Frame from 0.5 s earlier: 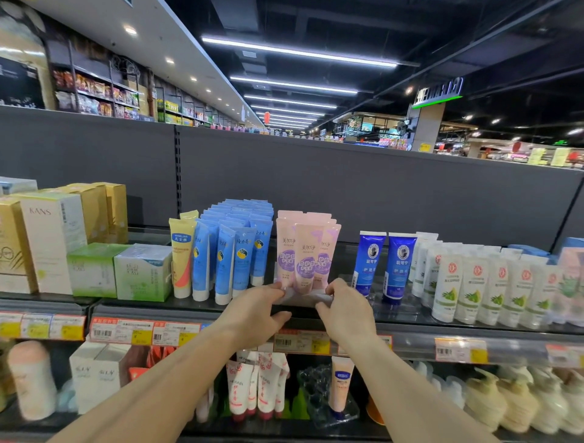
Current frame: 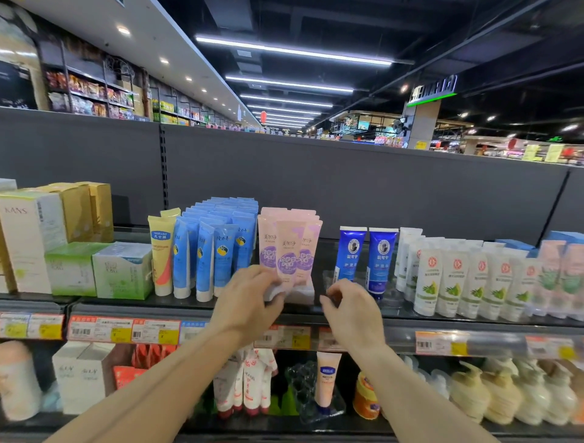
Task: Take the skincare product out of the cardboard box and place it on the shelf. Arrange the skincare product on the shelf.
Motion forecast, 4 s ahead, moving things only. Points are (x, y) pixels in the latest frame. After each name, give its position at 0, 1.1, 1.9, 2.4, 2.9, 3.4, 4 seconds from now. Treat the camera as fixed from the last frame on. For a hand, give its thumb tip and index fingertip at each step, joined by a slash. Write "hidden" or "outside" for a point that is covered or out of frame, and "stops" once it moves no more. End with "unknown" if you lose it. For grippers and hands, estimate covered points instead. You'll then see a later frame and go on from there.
left hand: (284, 293)/(283, 276) (352, 317)/(336, 299) (450, 323)/(427, 308) (452, 321)/(425, 304) (459, 324)/(420, 302) (554, 321)/(526, 300) (576, 327)/(529, 304)
right hand: (322, 295)/(327, 292) (388, 304)/(388, 289) (531, 323)/(518, 317) (523, 319)/(510, 313) (525, 322)/(514, 318) outside outside

